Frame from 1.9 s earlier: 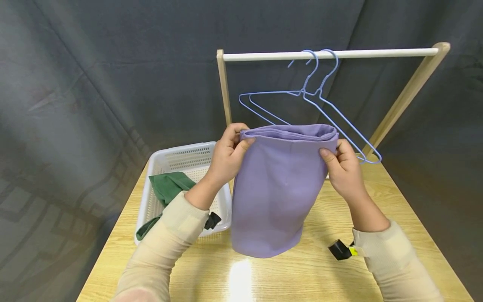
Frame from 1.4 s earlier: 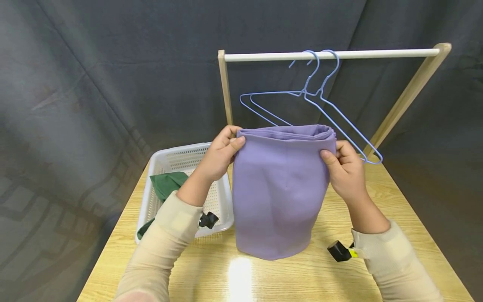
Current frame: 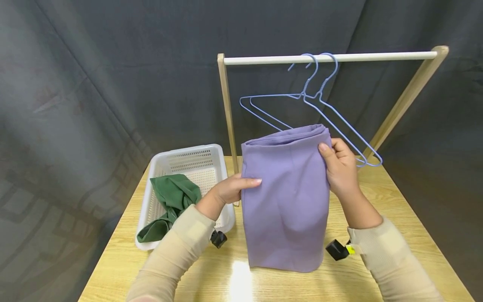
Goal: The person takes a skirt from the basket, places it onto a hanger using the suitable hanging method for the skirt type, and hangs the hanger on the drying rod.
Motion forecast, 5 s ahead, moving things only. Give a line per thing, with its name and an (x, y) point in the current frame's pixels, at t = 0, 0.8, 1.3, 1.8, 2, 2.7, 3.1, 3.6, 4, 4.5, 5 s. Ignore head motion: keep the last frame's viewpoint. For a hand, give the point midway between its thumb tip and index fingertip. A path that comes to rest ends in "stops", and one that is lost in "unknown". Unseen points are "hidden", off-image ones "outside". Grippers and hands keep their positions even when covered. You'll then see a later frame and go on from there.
purple skirt: (286, 200) (277, 204) (274, 202) (277, 200) (275, 204) (272, 210) (267, 211) (264, 212) (263, 213) (259, 213) (258, 212)
left hand: (269, 183) (256, 166) (244, 164) (255, 184) (256, 178) (254, 169) (253, 168) (251, 169) (251, 170) (247, 169) (246, 169)
right hand: (325, 145) (319, 163) (314, 156) (319, 150) (317, 152) (320, 157) (318, 160) (352, 145) (355, 146) (352, 156) (348, 157)

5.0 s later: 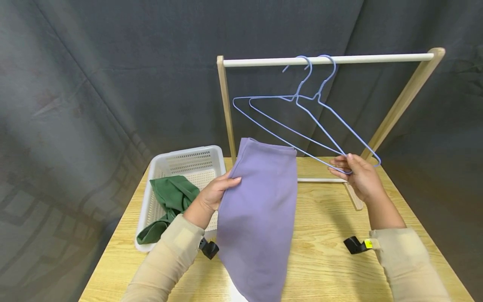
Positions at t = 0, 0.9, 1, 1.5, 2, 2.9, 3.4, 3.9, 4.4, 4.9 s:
blue wire hanger: (294, 115) (300, 111) (300, 111) (299, 110) (298, 120) (310, 130) (312, 137) (310, 143) (298, 146) (287, 150)
right hand: (347, 158) (354, 159) (354, 159) (356, 159) (355, 169) (367, 180) (372, 184) (372, 187) (361, 187) (349, 189)

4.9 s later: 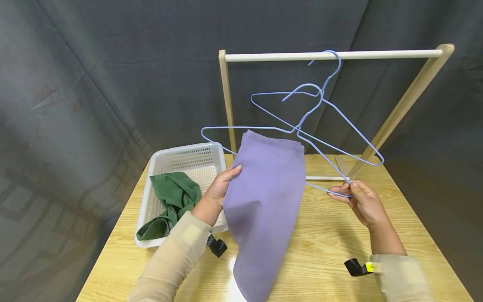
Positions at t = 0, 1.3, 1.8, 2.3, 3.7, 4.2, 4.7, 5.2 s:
purple skirt: (264, 206) (262, 204) (259, 202) (258, 203) (258, 220) (264, 223) (268, 223) (274, 224)
blue wire hanger: (290, 148) (278, 166) (273, 171) (271, 175) (273, 178) (278, 177) (282, 174) (290, 170)
left hand: (246, 165) (239, 161) (235, 160) (234, 157) (232, 166) (238, 188) (240, 186) (245, 182)
right hand: (352, 188) (346, 198) (344, 200) (343, 203) (349, 203) (359, 200) (366, 197) (374, 198)

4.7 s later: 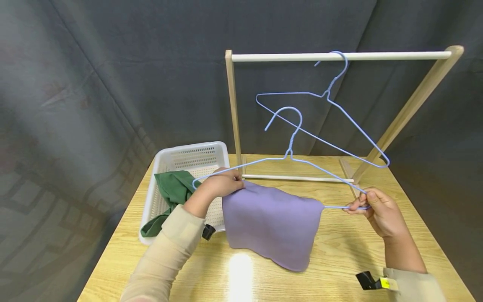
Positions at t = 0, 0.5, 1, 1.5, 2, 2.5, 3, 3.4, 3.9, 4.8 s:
purple skirt: (272, 223) (278, 224) (281, 220) (287, 211) (289, 204) (292, 198) (296, 195) (299, 194) (302, 191) (301, 184)
blue wire hanger: (287, 174) (294, 170) (298, 166) (306, 158) (310, 152) (312, 146) (316, 142) (321, 139) (322, 136) (324, 128)
left hand: (244, 186) (249, 182) (248, 177) (243, 174) (234, 177) (221, 183) (211, 188) (204, 192) (199, 198) (194, 208)
right hand: (371, 199) (379, 200) (384, 199) (395, 198) (399, 195) (401, 188) (410, 184) (415, 182) (419, 179) (417, 170)

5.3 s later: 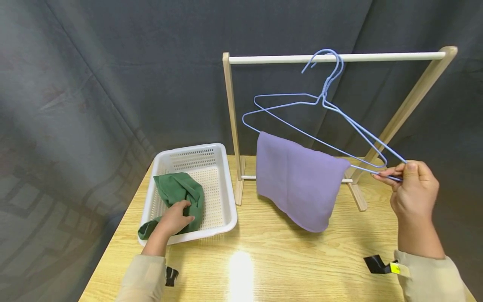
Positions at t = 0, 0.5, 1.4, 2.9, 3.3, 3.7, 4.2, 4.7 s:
purple skirt: (300, 180) (296, 176) (291, 167) (285, 179) (283, 174) (283, 169) (283, 164) (282, 162)
blue wire hanger: (319, 124) (316, 117) (313, 109) (297, 121) (297, 121) (299, 119) stops
green skirt: (179, 196) (179, 196) (179, 197) (178, 197) (180, 196) (181, 195) (186, 193) (189, 192)
right hand: (411, 164) (407, 157) (399, 150) (382, 155) (374, 159) (369, 161) (365, 167) (364, 167)

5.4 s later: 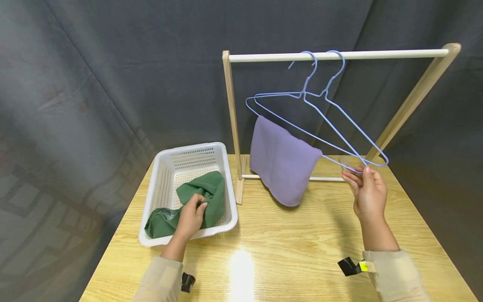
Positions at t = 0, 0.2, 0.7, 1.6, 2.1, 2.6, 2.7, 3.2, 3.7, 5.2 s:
green skirt: (198, 197) (198, 197) (201, 198) (208, 204) (209, 203) (209, 202) (210, 201) (213, 199) (215, 197) (234, 197)
left hand: (207, 205) (208, 204) (212, 204) (205, 197) (199, 192) (195, 189) (195, 189) (194, 185) (194, 183) (209, 180)
right hand: (369, 168) (369, 169) (367, 173) (362, 187) (359, 192) (351, 195) (348, 196) (335, 199) (321, 203) (300, 210)

